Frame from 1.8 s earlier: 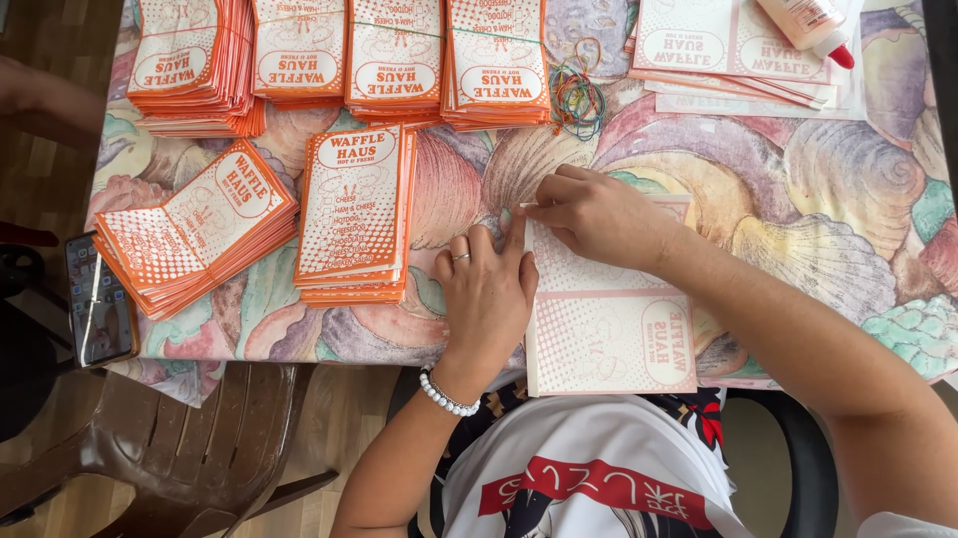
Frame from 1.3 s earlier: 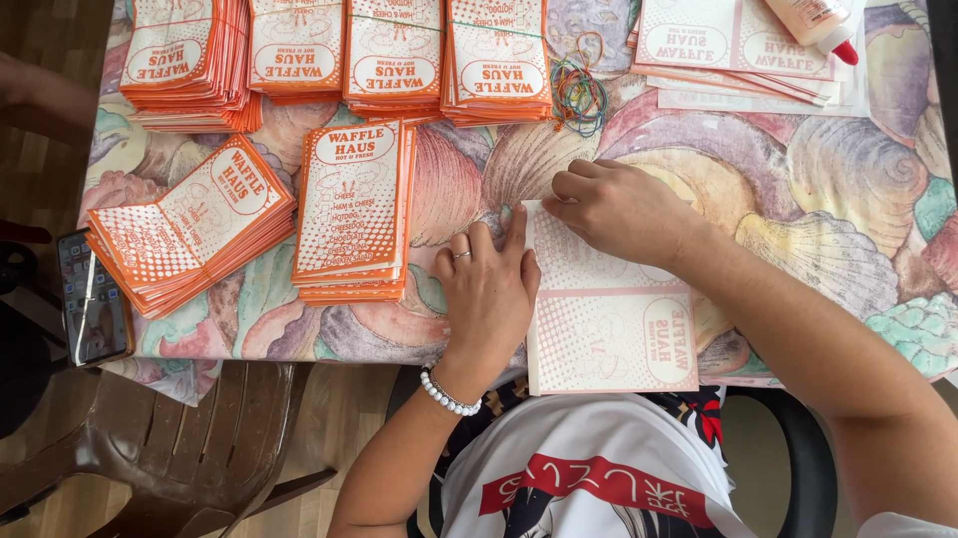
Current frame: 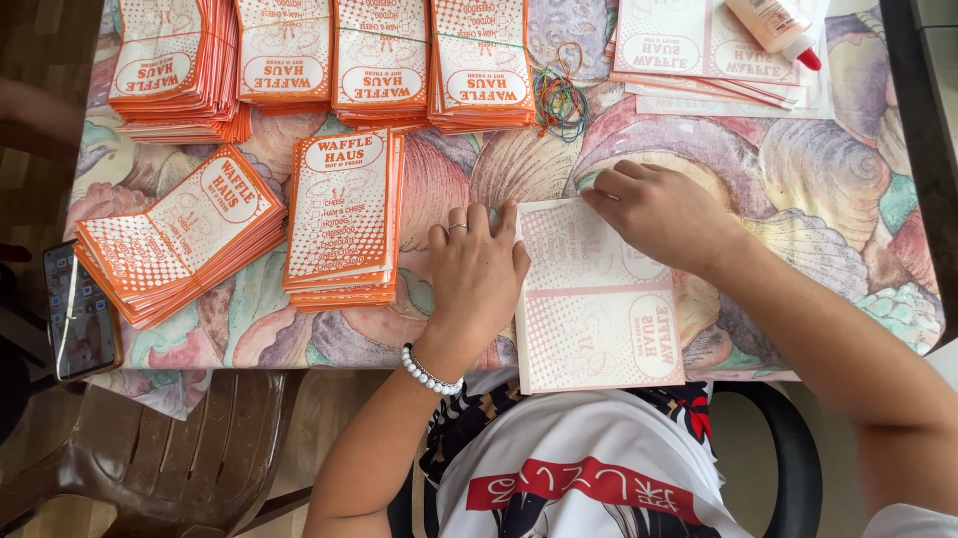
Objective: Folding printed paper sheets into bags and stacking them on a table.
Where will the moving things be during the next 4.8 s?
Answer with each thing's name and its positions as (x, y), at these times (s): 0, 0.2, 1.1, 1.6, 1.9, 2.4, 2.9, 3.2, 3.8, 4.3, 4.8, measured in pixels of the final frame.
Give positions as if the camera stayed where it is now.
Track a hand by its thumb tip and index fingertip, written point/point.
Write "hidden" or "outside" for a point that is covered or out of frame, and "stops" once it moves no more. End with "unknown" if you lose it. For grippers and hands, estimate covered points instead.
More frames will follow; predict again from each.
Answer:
orange and white printed paper bag: (597, 293) (598, 294) (600, 295) (601, 293) (601, 293) (600, 291) (597, 292) (597, 294) (597, 291) (595, 291) (626, 290)
left hand: (520, 245)/(513, 206) (522, 238)/(513, 207) (557, 246)/(562, 200) (564, 247)/(572, 201) (567, 247)/(571, 202) (572, 243)/(581, 197) (580, 241)/(591, 198) (579, 239)/(591, 198) (578, 240)/(588, 199) (550, 208)/(556, 198) (571, 208)/(565, 205)
right hand: (602, 203)/(604, 206) (609, 209)/(611, 210) (640, 209)/(641, 213) (642, 214)/(646, 215) (643, 217)/(643, 213) (642, 210)/(628, 206) (660, 208)/(658, 213) (651, 210)/(634, 208) (656, 203)/(627, 198) (691, 212)/(667, 190) (662, 275)/(730, 167)

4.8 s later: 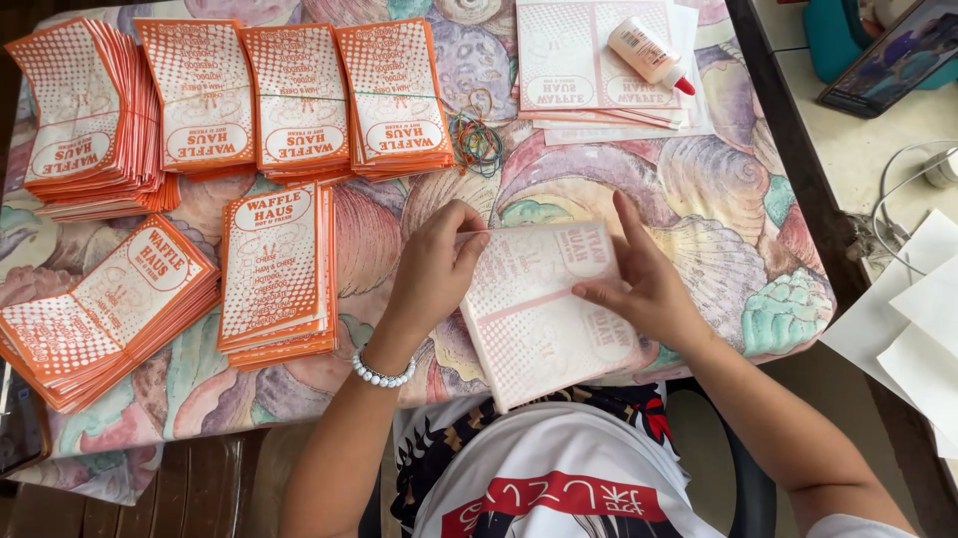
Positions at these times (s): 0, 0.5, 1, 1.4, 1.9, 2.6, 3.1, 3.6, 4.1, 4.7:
orange and white printed paper bag: (548, 306) (558, 253) (576, 309) (524, 344) (501, 300) (473, 293) (491, 300) (502, 296) (503, 306) (509, 315)
left hand: (488, 238)/(482, 235) (470, 276)/(474, 257) (458, 277)/(465, 274) (468, 266)/(480, 265) (452, 289)/(428, 248) (441, 288)/(429, 286) (447, 278)/(435, 238) (456, 275)/(445, 269) (459, 278)/(453, 272) (448, 275)/(444, 276)
right hand: (578, 288)/(619, 186) (582, 245)/(630, 162) (628, 300)/(610, 225) (492, 322)/(454, 218) (504, 288)/(488, 201) (511, 292)/(525, 274) (513, 317)/(520, 305) (538, 310)/(537, 242) (551, 278)/(551, 266) (559, 252)/(567, 239)

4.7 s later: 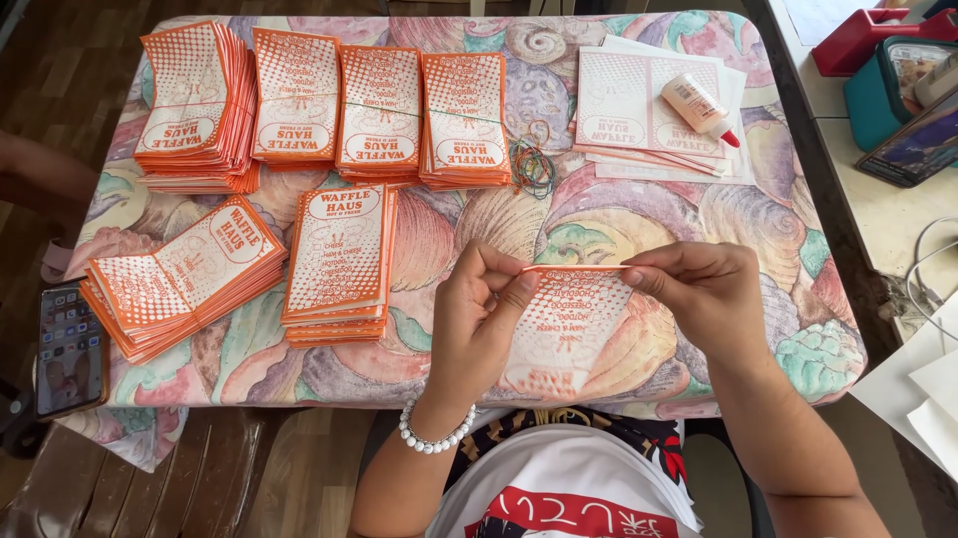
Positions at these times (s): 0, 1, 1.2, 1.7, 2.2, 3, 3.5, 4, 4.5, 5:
orange and white printed paper bag: (569, 321) (566, 264) (563, 256) (563, 258) (554, 258) (553, 258) (561, 258) (539, 239) (365, 264) (360, 269)
left hand: (522, 275)/(517, 277) (496, 289)/(488, 292) (517, 287)/(523, 263) (521, 294)/(523, 264) (518, 295)/(516, 265) (515, 296)/(521, 265) (516, 285)/(513, 248) (508, 239)/(500, 230) (317, 270)/(296, 253) (474, 208)/(476, 191)
right hand: (618, 270)/(626, 260) (542, 301)/(546, 305) (546, 298)/(545, 299) (561, 294)/(553, 299) (525, 252)/(524, 225) (563, 266)/(557, 232) (582, 235)/(579, 215) (558, 209)/(553, 196) (496, 221)/(501, 130) (639, 158)/(631, 144)

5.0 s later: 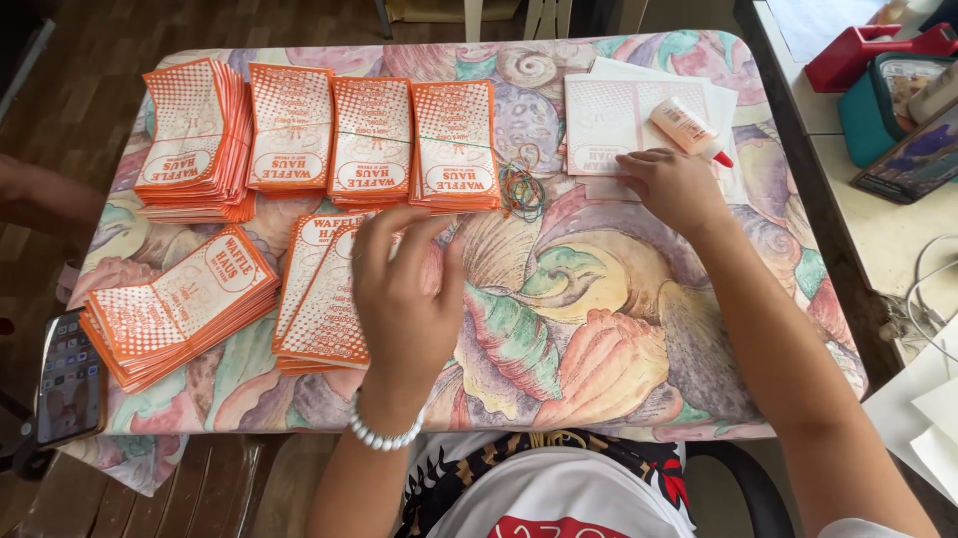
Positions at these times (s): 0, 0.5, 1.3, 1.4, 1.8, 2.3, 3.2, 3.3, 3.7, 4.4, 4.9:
stack of unfolded pale printed sheets: (638, 127) (638, 128) (639, 136) (640, 136) (645, 137) (657, 134) (618, 146) (616, 147) (614, 145) (637, 149) (648, 130)
glue bottle with red cap: (686, 129) (686, 129) (687, 127) (688, 127) (712, 118) (750, 104) (757, 160) (757, 160) (757, 160) (757, 160) hidden
left hand: (449, 241)/(449, 224) (556, 126)/(571, 101) (589, 128)/(568, 117) (587, 128)/(571, 122) (590, 119)/(573, 115) (607, 132)/(577, 118) (552, 171)/(546, 131) (552, 173)/(541, 126) (546, 171)/(535, 138) (556, 160)/(547, 143) (574, 146)/(560, 138)
right hand: (627, 180)/(617, 166) (611, 180)/(609, 166) (671, 154)/(721, 117) (679, 150)/(719, 125) (711, 123)/(722, 132) (749, 105)/(741, 133) (640, 158)/(669, 125) (640, 162)/(669, 129) (669, 182)/(683, 132) (692, 154)/(705, 108) (717, 150)/(746, 96)

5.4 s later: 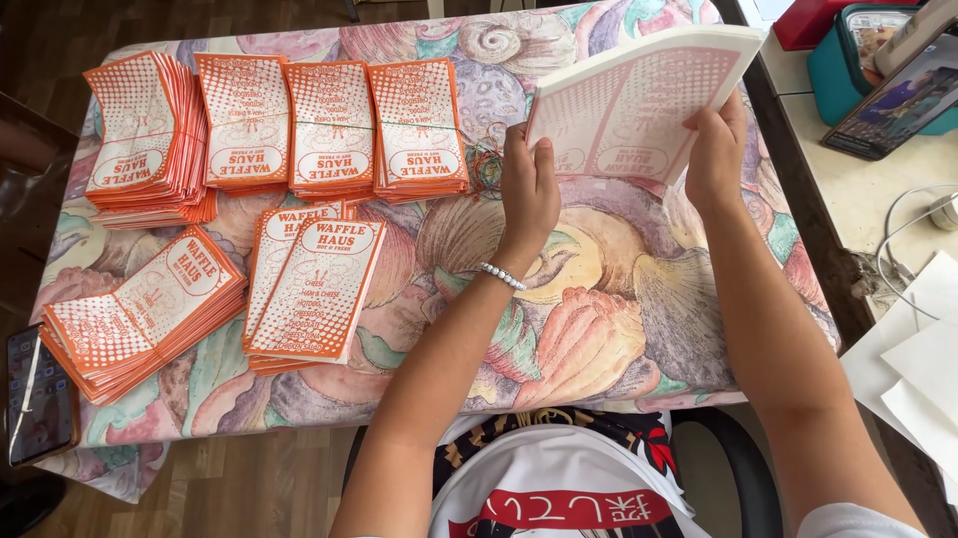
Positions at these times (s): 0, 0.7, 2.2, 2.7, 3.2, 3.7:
stack of unfolded pale printed sheets: (629, 109) (595, 134) (745, 60) (587, 104) (770, 52) (616, 129)
glue bottle with red cap: hidden (698, 89) hidden (760, 75) (731, 75) (700, 75)
left hand: (540, 140)/(541, 138) (528, 131)/(524, 131) (645, 21)/outside (533, 77)/(539, 66) (646, 30)/(662, 17) (554, 122)/(543, 116)
right hand: (690, 122)/(693, 87) (684, 118)/(705, 69) (793, 80)/(803, 67) (761, 79)/(779, 61) (771, 83)/(784, 66) (690, 103)/(705, 66)

